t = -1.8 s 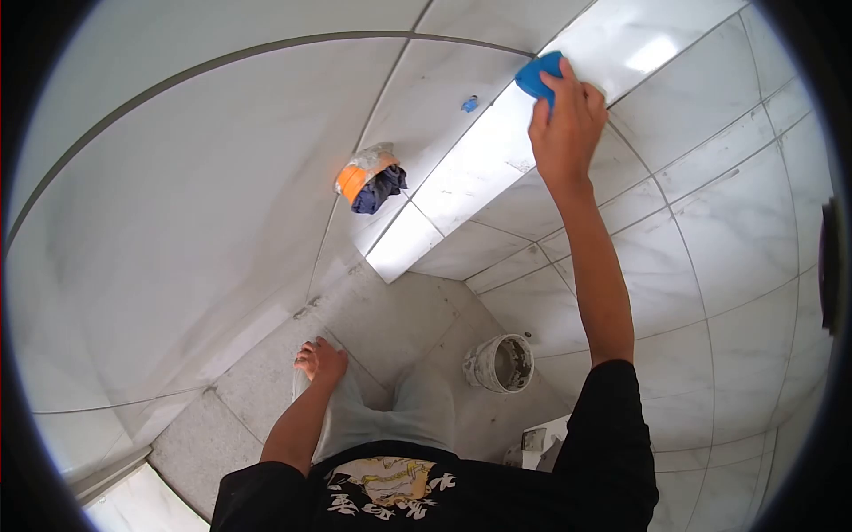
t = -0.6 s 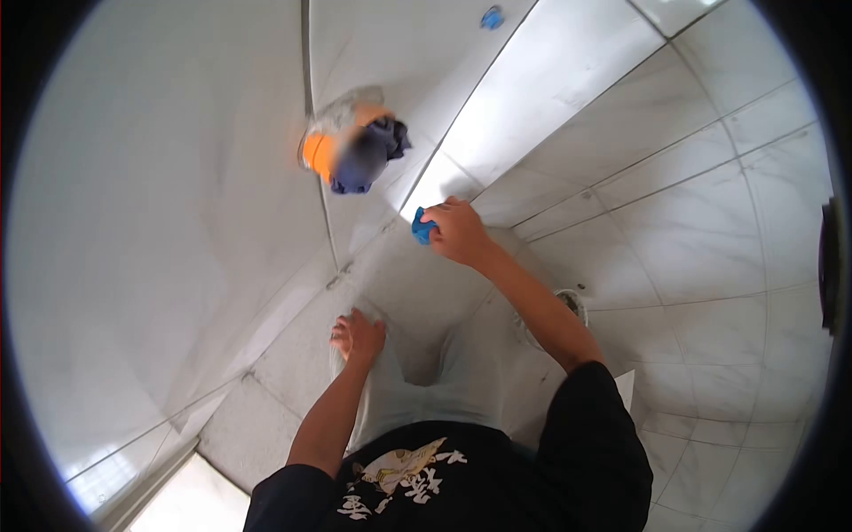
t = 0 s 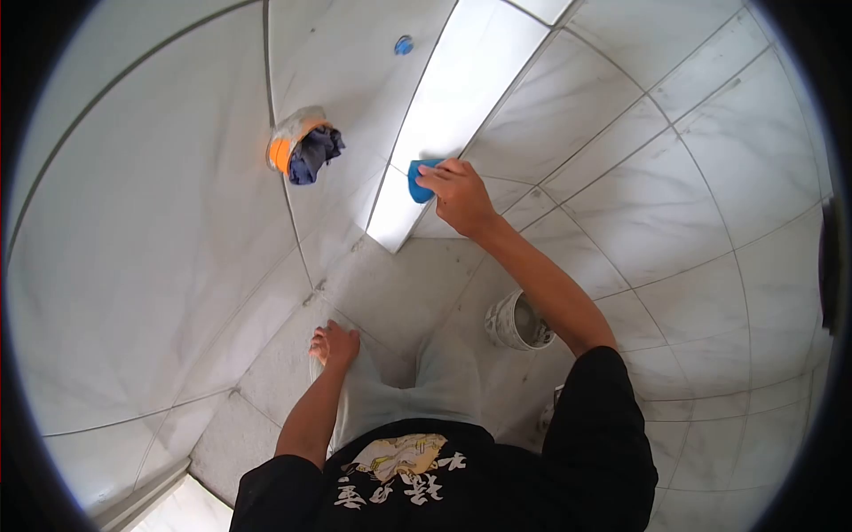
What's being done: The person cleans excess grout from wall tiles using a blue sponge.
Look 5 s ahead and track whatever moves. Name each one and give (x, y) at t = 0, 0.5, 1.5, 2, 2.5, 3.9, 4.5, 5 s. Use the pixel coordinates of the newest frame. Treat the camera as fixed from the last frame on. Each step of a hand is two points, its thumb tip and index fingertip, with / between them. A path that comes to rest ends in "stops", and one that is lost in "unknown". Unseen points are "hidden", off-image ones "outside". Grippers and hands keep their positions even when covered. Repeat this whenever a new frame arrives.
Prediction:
blue sponge: (423, 180) (417, 206) (527, 81) (578, 79) (520, 120) (589, 60) (525, 97) (532, 90)
right hand: (439, 186)/(424, 179) (427, 217)/(416, 210) (519, 98)/(529, 88) (583, 76)/(613, 56) (511, 139)/(532, 123) (589, 66)/(595, 53) (524, 110)/(532, 100) (539, 93)/(553, 81)

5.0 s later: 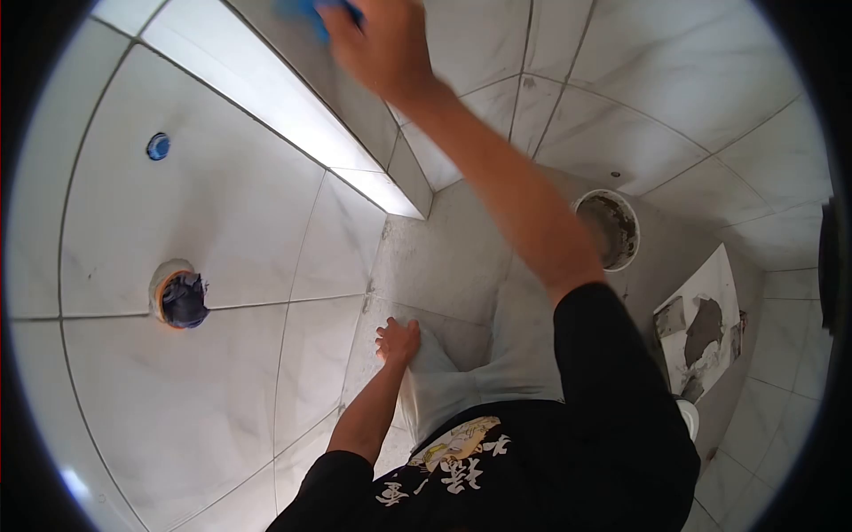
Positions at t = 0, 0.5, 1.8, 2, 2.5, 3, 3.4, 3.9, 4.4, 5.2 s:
blue sponge: (314, 13) (455, 140) (403, 156) (434, 145) (397, 144) (412, 152) (456, 193) (450, 190) (434, 180) (438, 193)
right hand: (330, 5)/outside (480, 130)/(464, 119) (410, 169)/(413, 152) (432, 156)/(441, 140) (397, 161)/(407, 138) (423, 172)/(419, 146) (452, 196)/(457, 194) (450, 193)/(453, 192) (430, 181)/(436, 180) (438, 193)/(442, 194)

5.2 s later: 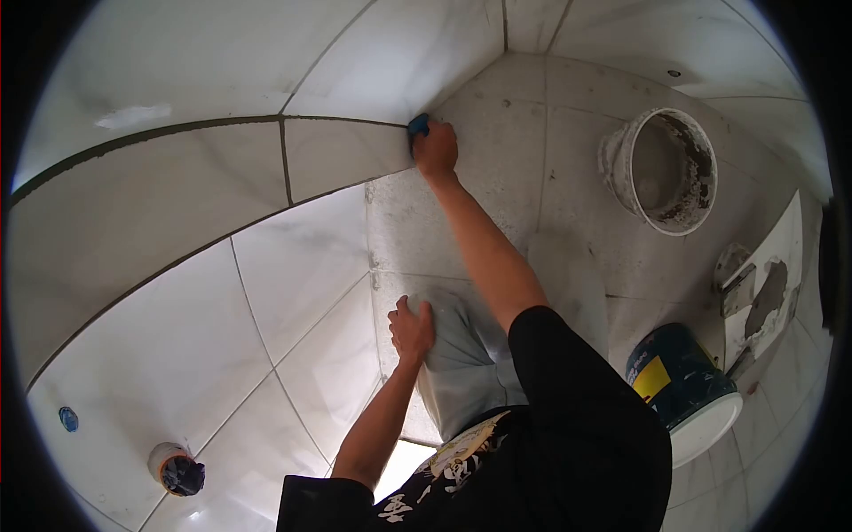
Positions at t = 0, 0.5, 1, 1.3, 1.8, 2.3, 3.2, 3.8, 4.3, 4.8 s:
blue sponge: (419, 129) (347, 129) (422, 124) (428, 121) (422, 129) (388, 130) (84, 197) (680, 169) (694, 162) (712, 154)
left hand: (426, 305)/(403, 298) (428, 303)/(403, 298) (427, 305)/(403, 299) (426, 304)/(402, 299) (426, 305)/(402, 299) (426, 306)/(403, 301) (425, 308)/(401, 303) (415, 364)/(402, 351) (457, 406)/(459, 399) (406, 384)/(402, 370)
right hand: (420, 131)/(426, 128) (358, 149)/(350, 117) (416, 124)/(425, 128) (426, 126)/(430, 131) (425, 134)/(427, 131) (387, 133)/(390, 136) (68, 218)/(84, 196) (667, 157)/(668, 138) (649, 153)/(650, 134) (702, 159)/(700, 152)

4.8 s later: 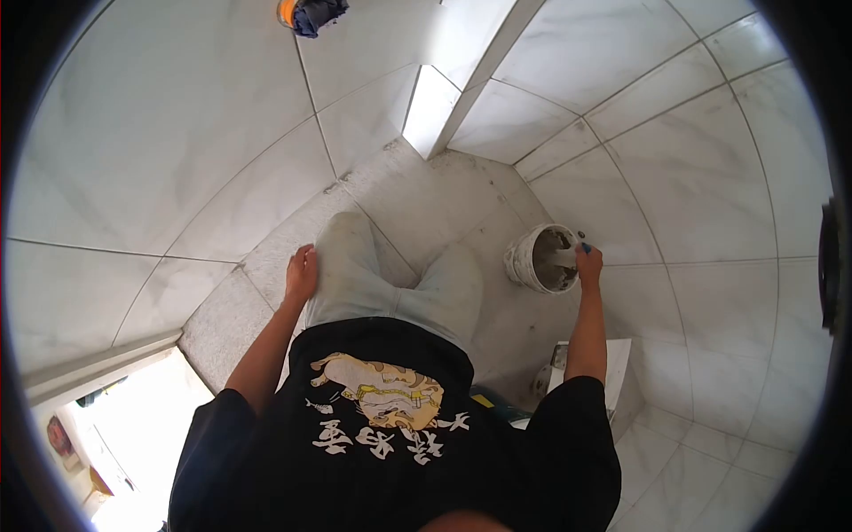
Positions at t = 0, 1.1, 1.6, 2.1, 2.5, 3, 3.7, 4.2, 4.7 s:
blue sponge: (584, 249) (430, 162) (456, 122) (449, 118) (448, 126) (442, 135) (436, 155) (421, 167) (437, 163)
left hand: (313, 250)/(311, 244) (374, 212)/(354, 205) (374, 220)/(354, 210) (367, 226)/(348, 216) (365, 221)/(347, 211) (370, 221)/(349, 212) (373, 217)/(353, 209) stops
right hand: (578, 247)/(578, 248) (428, 160)/(429, 165) (453, 124)/(451, 127) (445, 119)/(450, 122) (435, 137)/(448, 127) (431, 148)/(443, 140) (435, 155)/(446, 155) (426, 165)/(432, 168) (443, 166)/(443, 166)

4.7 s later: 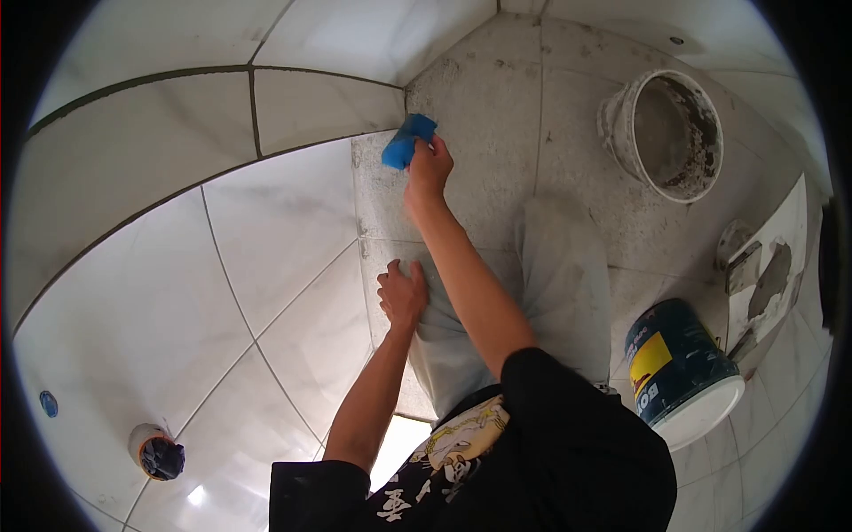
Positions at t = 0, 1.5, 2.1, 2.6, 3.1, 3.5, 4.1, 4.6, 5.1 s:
blue sponge: (407, 140) (411, 145) (193, 288) (223, 271) (47, 376) (392, 200) hidden hidden hidden
left hand: (417, 265)/(396, 264) (409, 270)/(390, 269) (420, 269)/(400, 261) (412, 312)/(392, 295) (401, 321)/(385, 303) (408, 315)/(389, 296) (417, 309)/(391, 289) (415, 306)/(390, 287) (411, 327)/(385, 305)
right hand: (416, 139)/(419, 130) (417, 151)/(417, 147) (218, 292)/(217, 275) (251, 279)/(222, 235) (80, 369)/(68, 383) (408, 191)/(380, 160) unknown

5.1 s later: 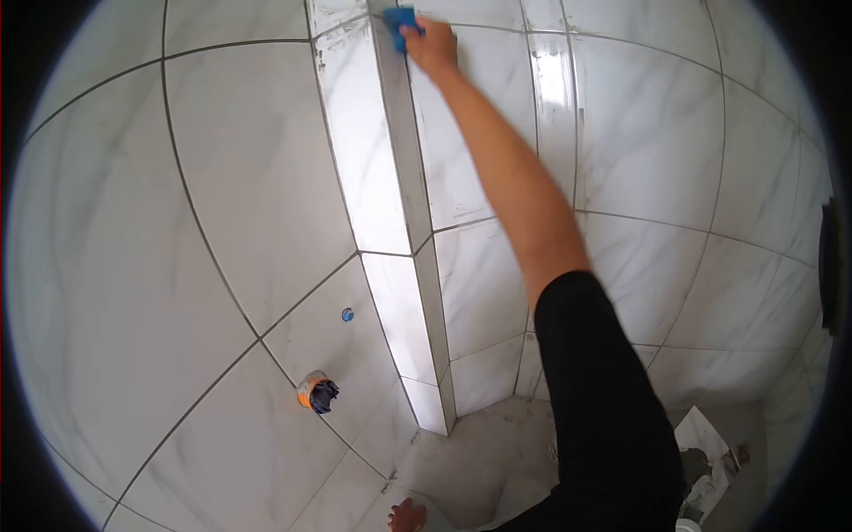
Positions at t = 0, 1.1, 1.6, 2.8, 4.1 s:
blue sponge: (401, 27) hidden (428, 39) (383, 9) (395, 22)

